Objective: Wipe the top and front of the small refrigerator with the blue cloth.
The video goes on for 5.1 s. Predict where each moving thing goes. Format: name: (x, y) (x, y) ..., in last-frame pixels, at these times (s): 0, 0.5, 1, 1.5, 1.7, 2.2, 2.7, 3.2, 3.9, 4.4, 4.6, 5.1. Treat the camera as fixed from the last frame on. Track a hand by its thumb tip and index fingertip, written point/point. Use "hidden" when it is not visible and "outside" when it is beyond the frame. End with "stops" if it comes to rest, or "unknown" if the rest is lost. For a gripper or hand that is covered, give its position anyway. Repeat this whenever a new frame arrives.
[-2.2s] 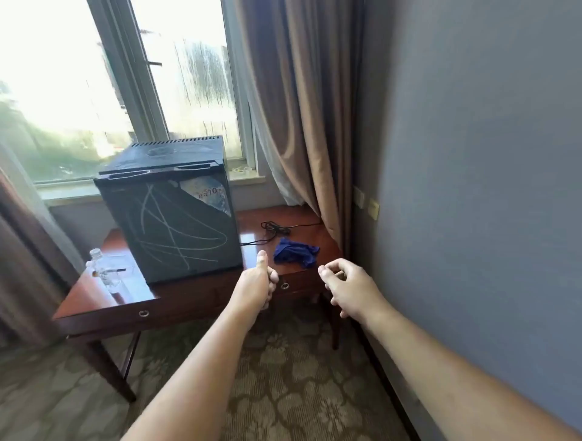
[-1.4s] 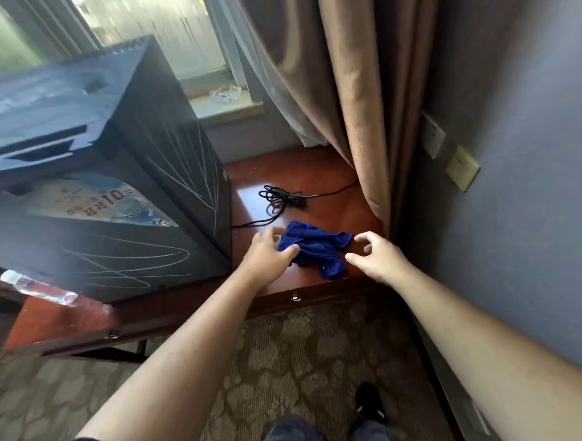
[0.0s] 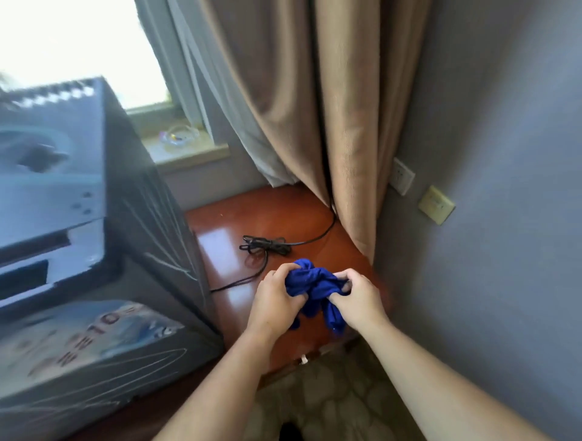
blue cloth: (316, 289) (260, 258) outside outside (6, 173) (62, 90) (30, 101) outside outside outside outside outside
left hand: (305, 297)/(302, 270) (237, 287)/(210, 224) outside outside outside (45, 110)/(32, 76) (16, 130)/(12, 92) outside outside outside outside outside
right hand: (331, 298)/(330, 284) (277, 277)/(274, 229) outside outside outside (41, 101)/(59, 78) (15, 123)/(25, 105) outside outside outside outside outside

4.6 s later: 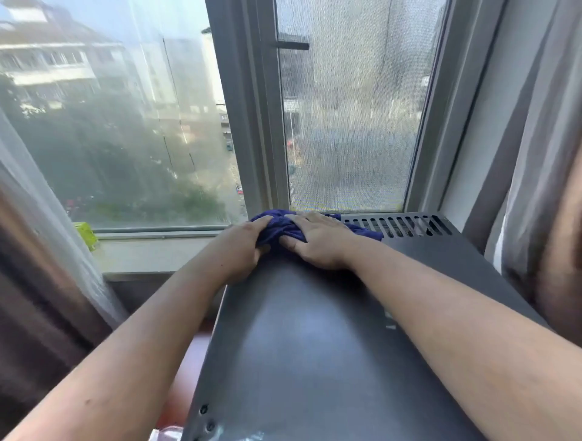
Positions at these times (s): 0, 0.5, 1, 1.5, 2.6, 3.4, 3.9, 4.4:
blue cloth: (286, 228) (291, 224) (377, 297) (440, 377) (390, 224) outside outside outside
left hand: (267, 246)/(273, 217) (275, 239)/(281, 211) (352, 327)/(355, 281) (404, 402)/(408, 365) (369, 238)/(371, 216) outside/(518, 432) outside outside
right hand: (279, 238)/(286, 214) (292, 233)/(295, 218) (378, 328)/(374, 283) (434, 404)/(429, 331) (393, 234)/(390, 214) outside/(532, 420) unknown

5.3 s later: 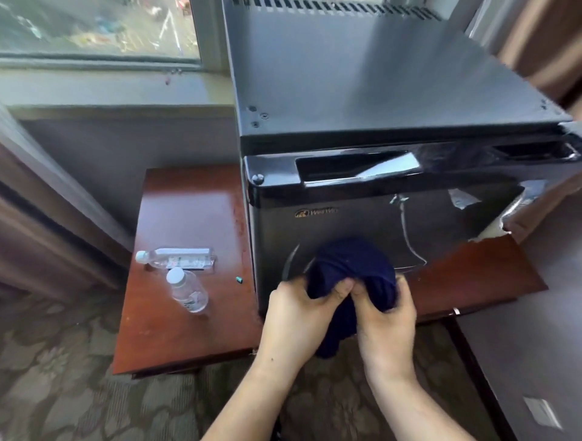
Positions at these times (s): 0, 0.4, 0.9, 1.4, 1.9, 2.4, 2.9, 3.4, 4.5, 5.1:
blue cloth: (350, 280) (405, 245) (418, 268) (424, 269) (326, 280) (413, 278) (449, 293) (392, 302) (412, 290) (428, 296)
left hand: (354, 276)/(336, 297) (395, 241)/(388, 283) (422, 263)/(415, 286) (424, 253)/(400, 291) (319, 251)/(302, 287) (424, 262)/(402, 286) (449, 277)/(426, 304) (376, 290)/(379, 312) (399, 278)/(403, 296) (417, 282)/(403, 309)
right hand: (358, 276)/(369, 273) (417, 225)/(430, 230) (426, 256)/(431, 260) (425, 246)/(420, 245) (332, 240)/(325, 239) (423, 250)/(413, 250) (453, 272)/(451, 274) (387, 280)/(392, 284) (419, 266)/(411, 264) (433, 278)/(427, 273)

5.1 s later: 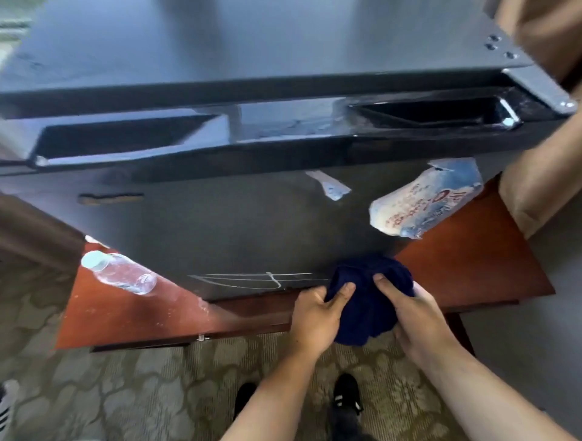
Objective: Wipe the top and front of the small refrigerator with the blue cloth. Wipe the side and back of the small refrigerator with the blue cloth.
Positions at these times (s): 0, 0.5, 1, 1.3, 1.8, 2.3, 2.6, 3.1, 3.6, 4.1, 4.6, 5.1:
blue cloth: (368, 297) (187, 320) (284, 310) (366, 303) (341, 308) (190, 325) (244, 318) (340, 304) (342, 301) (187, 321) (339, 301) (450, 293)
left hand: (352, 281)/(342, 309) (165, 306)/(176, 323) (264, 298)/(270, 319) (348, 288)/(344, 316) (323, 290)/(323, 319) (174, 308)/(181, 335) (226, 305)/(229, 337) (325, 293)/(323, 321) (316, 292)/(317, 319) (168, 308)/(164, 342) (318, 290)/(312, 324) (422, 274)/(416, 307)
right hand: (377, 278)/(375, 271) (181, 293)/(202, 287) (288, 291)/(297, 287) (380, 288)/(380, 282) (350, 297)/(344, 290) (200, 315)/(192, 309) (256, 306)/(249, 298) (361, 297)/(352, 288) (360, 297)/(359, 288) (211, 307)/(208, 296) (361, 289)/(354, 281) (469, 292)/(457, 277)

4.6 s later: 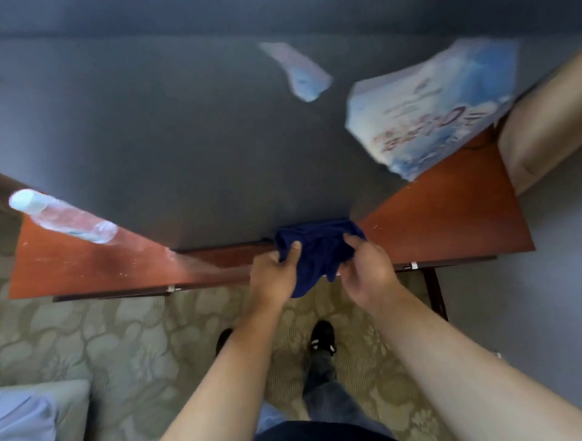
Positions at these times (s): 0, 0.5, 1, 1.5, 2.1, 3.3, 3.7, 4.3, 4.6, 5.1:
blue cloth: (318, 253) (436, 245) (435, 229) (419, 197) (404, 182) (362, 29) outside outside (367, 70) outside
left hand: (296, 240)/(287, 275) (410, 225)/(398, 259) (428, 219)/(450, 236) (412, 210)/(406, 220) (398, 184)/(409, 184) (363, 41)/(372, 53) outside (390, 3)/(404, 4) (382, 86)/(387, 78) outside
right hand: (342, 240)/(335, 232) (457, 244)/(446, 229) (424, 252)/(424, 223) (422, 196)/(420, 194) (415, 186)/(392, 174) (380, 33)/(367, 12) outside outside (376, 80)/(365, 77) outside

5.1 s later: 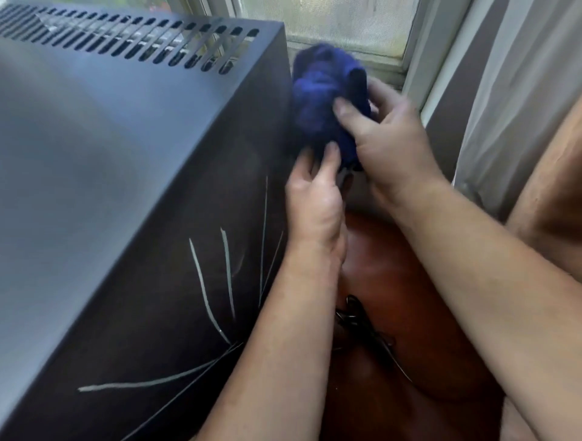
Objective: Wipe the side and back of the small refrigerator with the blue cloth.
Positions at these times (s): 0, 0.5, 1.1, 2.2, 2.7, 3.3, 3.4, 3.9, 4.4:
blue cloth: (326, 105) (312, 241) (319, 87) (185, 439) outside outside outside outside (179, 403)
left hand: (335, 152)/(333, 135) (311, 267)/(314, 256) (319, 143)/(320, 117) outside/(213, 423) outside outside outside outside (157, 377)/(206, 336)
right hand: (334, 110)/(332, 86) (315, 257)/(311, 236) (326, 109)/(324, 74) outside outside/(210, 409) outside/(199, 430) outside outside (202, 387)/(216, 351)

